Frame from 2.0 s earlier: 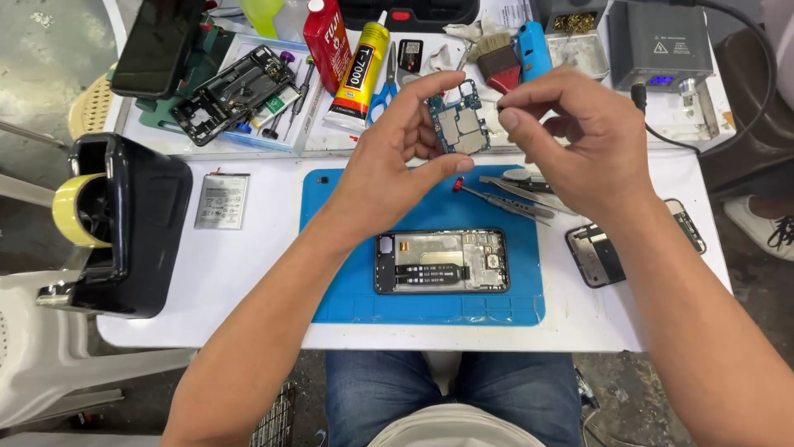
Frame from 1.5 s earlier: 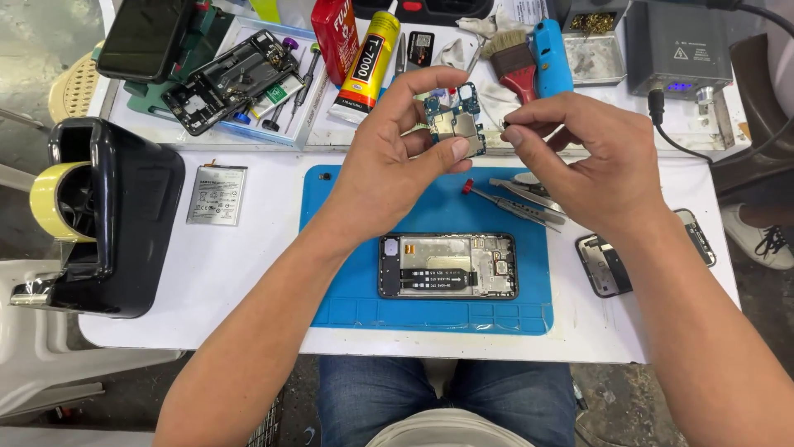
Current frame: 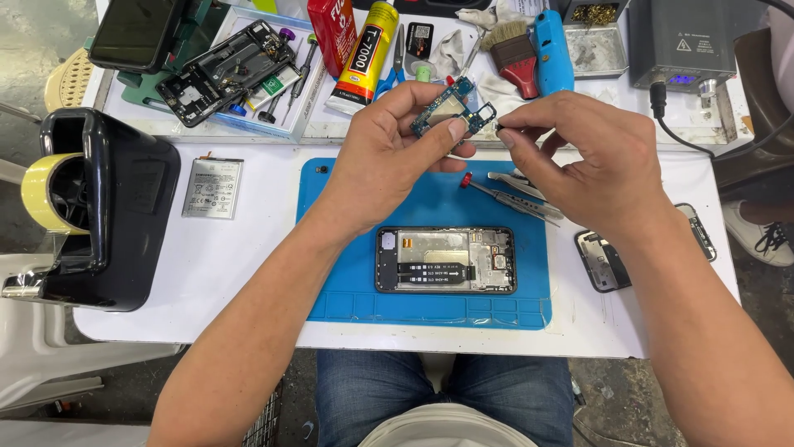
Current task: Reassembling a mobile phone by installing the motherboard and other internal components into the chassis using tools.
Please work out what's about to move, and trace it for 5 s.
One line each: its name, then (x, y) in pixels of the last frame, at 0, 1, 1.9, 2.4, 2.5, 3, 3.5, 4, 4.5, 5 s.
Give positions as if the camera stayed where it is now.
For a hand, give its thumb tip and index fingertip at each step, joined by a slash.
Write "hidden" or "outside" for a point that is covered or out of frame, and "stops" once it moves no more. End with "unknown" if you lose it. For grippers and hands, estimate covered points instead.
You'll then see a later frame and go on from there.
blue phone motherboard: (452, 112) (468, 134) (452, 138) (446, 140) (445, 141) (446, 141) (450, 140) (451, 147) (345, 80) hidden
small black camera module: (499, 127) (508, 120) (486, 131) (481, 133) (481, 134) (482, 137) (487, 132) (490, 139) hidden hidden
left hand: (460, 128)/(457, 99) (474, 146)/(462, 108) (473, 146)/(479, 131) (472, 143)/(476, 132) (472, 144)/(476, 131) (472, 145)/(474, 135) (476, 149)/(480, 131) (476, 147)/(479, 138) (352, 83)/(355, 46) (253, 41)/(234, 20)
right hand: (505, 132)/(504, 126) (515, 122)/(517, 117) (496, 136)/(502, 141) (488, 142)/(497, 143) (489, 142)/(497, 144) (489, 143)/(497, 145) (494, 134)/(502, 138) (494, 140)/(499, 133) (468, 155)/(463, 139) (325, 181)/(313, 163)

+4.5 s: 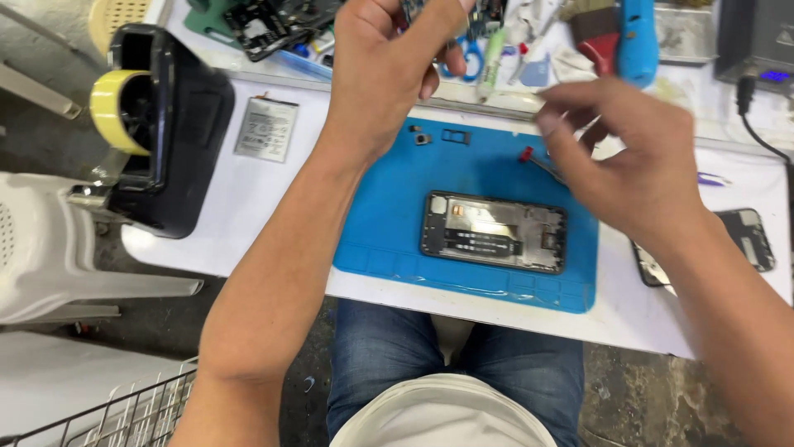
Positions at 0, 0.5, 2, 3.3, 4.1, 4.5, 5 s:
blue phone motherboard: (447, 12) hidden (531, 64) (533, 115) (536, 113) (538, 112) (543, 111)
left hand: (455, 15)/outside outside (532, 78)/(539, 21) (560, 112)/(562, 104) (563, 108)/(562, 105) (564, 112)/(561, 107) (568, 108)/(568, 105)
right hand: (548, 117)/(544, 100) (381, 133)/(371, 112) (608, 76)/(613, 79) (578, 105)/(575, 102) (570, 113)/(584, 94) (575, 116)/(586, 98) (583, 113)/(593, 99)

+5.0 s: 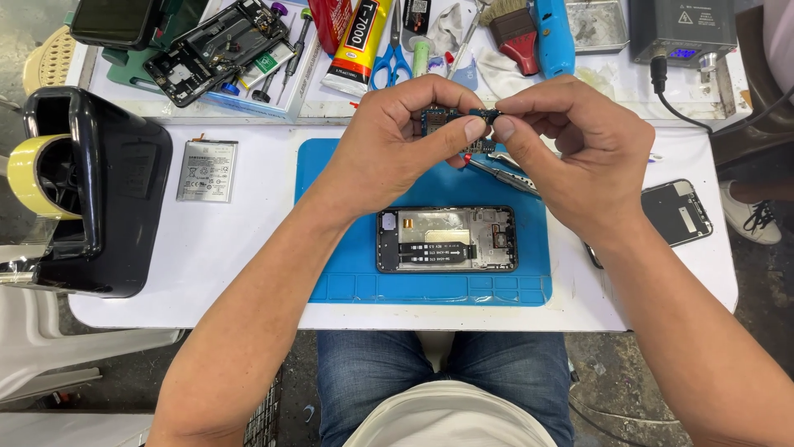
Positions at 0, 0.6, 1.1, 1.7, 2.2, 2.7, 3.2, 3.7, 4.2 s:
blue phone motherboard: (458, 128) (460, 128) (458, 125) (304, 42) (325, 37) (338, 24) (423, 66) (462, 95) (477, 107)
large square camera module: hidden hidden hidden (357, 162) (400, 150) (449, 135) (506, 119) (488, 125) (470, 147)
left hand: (479, 124)/(482, 118) (484, 124)/(485, 119) (479, 120)/(477, 115) (288, 30)/outside (316, 31)/outside (352, 42)/(347, 4) (433, 93)/(432, 73) (453, 115)/(454, 117) (458, 138)/(473, 129)
right hand: (501, 122)/(507, 108) (502, 125)/(509, 103) (502, 121)/(507, 100) (378, 156)/(373, 147) (360, 165)/(360, 156) (379, 180)/(367, 174) (516, 105)/(503, 111) (494, 126)/(502, 128) (477, 150)/(487, 150)

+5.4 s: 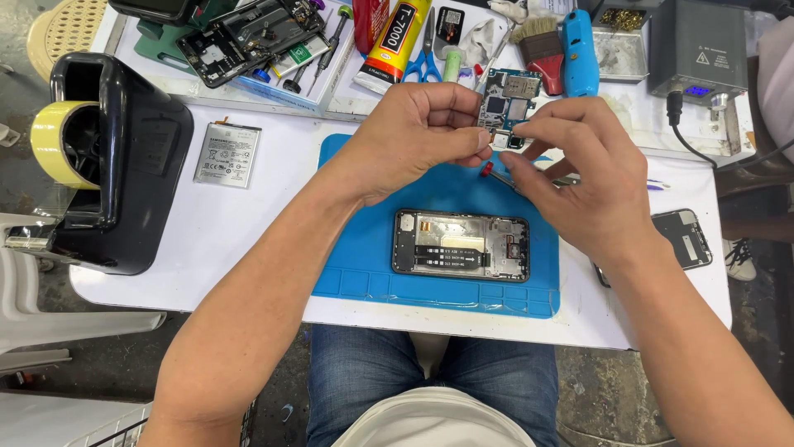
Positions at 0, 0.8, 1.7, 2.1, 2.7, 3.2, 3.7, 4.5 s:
blue phone motherboard: (507, 106) (520, 107) (520, 107) (527, 109) (528, 109) (532, 108) (533, 107) (538, 104)
large square camera module: (501, 140) (511, 143) (508, 143) (514, 142) (516, 144) (515, 142) (514, 144) (525, 143)
left hand: (488, 138)/(495, 123) (497, 152)/(507, 121) (498, 146)/(506, 120) (503, 147)/(507, 119) (508, 151)/(510, 122) (504, 142)/(507, 119) (506, 143)/(510, 118) (513, 144)/(512, 138)
right hand: (509, 157)/(521, 131) (515, 150)/(526, 141) (512, 149)/(525, 140) (519, 152)/(532, 135) (523, 153)/(531, 142) (521, 147)/(528, 140) (519, 150)/(527, 141) (525, 151)/(542, 136)

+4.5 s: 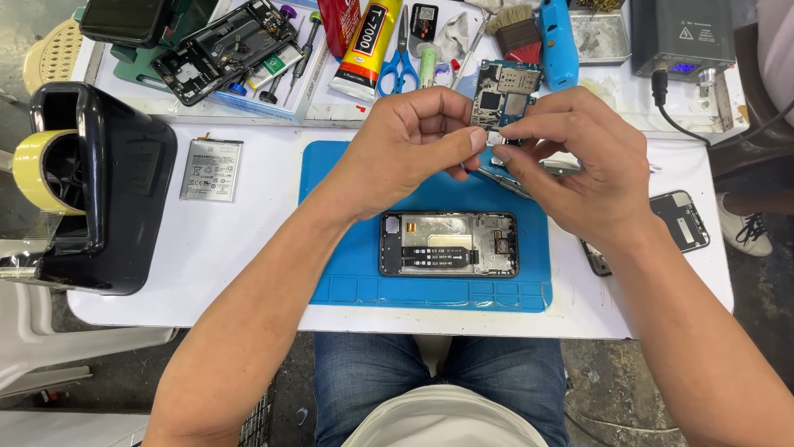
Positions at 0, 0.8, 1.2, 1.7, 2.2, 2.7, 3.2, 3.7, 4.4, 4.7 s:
blue phone motherboard: (505, 97) (510, 106) (506, 124) (511, 126) (482, 103) (346, 24) (346, 13) (375, 38) (466, 127) (462, 124)
large square camera module: (495, 138) (502, 111) (506, 98) (512, 102) (455, 65) (393, 25) outside (359, 9) (456, 105) (451, 102)
small black camera module: hidden hidden hidden hidden hidden (354, 154) (369, 156) (386, 157) (493, 122) (471, 197)
left hand: (482, 140)/(483, 133) (477, 128)/(482, 109) (471, 115)/(478, 64) (487, 128)/(492, 103) (465, 108)/(460, 87) (320, 24)/(318, 4) (326, 22)/(323, 5) (365, 45)/outside (476, 122)/(476, 116) (474, 117)/(478, 109)
right hand: (498, 145)/(512, 129) (517, 143)/(573, 83) (512, 136)/(523, 99) (508, 133)/(527, 123) (477, 139)/(495, 103) (370, 157)/(368, 145) (364, 162)/(370, 146) (399, 170)/(387, 161) (503, 123)/(504, 114) (500, 121)/(501, 109)

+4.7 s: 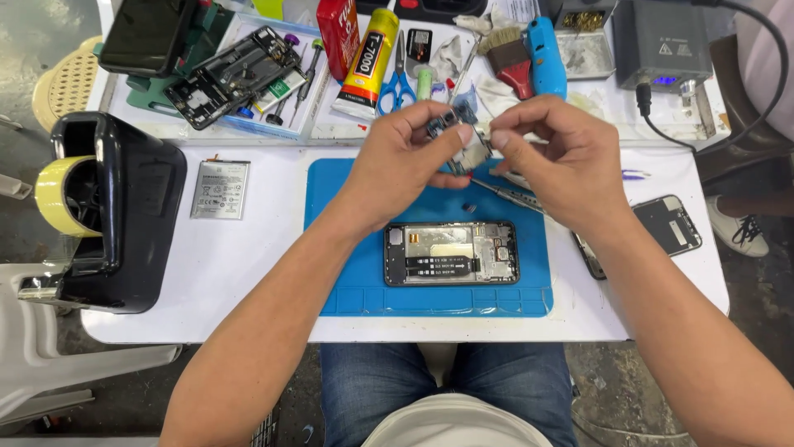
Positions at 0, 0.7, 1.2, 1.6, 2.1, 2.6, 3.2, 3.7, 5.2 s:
blue phone motherboard: (459, 139) (433, 118) (462, 124) (478, 132) (487, 136) (488, 142) (494, 150) (496, 152) (491, 160)
large square camera module: (448, 119) (418, 99) hidden hidden hidden hidden hidden hidden hidden
small black camera module: (470, 207) hidden hidden (493, 125) (490, 124) (500, 132) (507, 140) (508, 143) (514, 157)
left hand: (470, 132)/(473, 124) (441, 115)/(436, 99) (458, 123)/(454, 112) (486, 139)/(484, 119) (481, 136)/(484, 124) (486, 144)/(492, 131) (488, 154)/(495, 135) (491, 156)/(495, 140) (498, 166)/(506, 153)
right hand: (494, 135)/(495, 124) (514, 214)/(478, 209) (509, 143)/(509, 145) (507, 114)/(509, 116) (503, 127)/(509, 124) (507, 136)/(514, 131) (513, 145)/(524, 137) (514, 149)/(526, 140) (517, 161)/(533, 160)

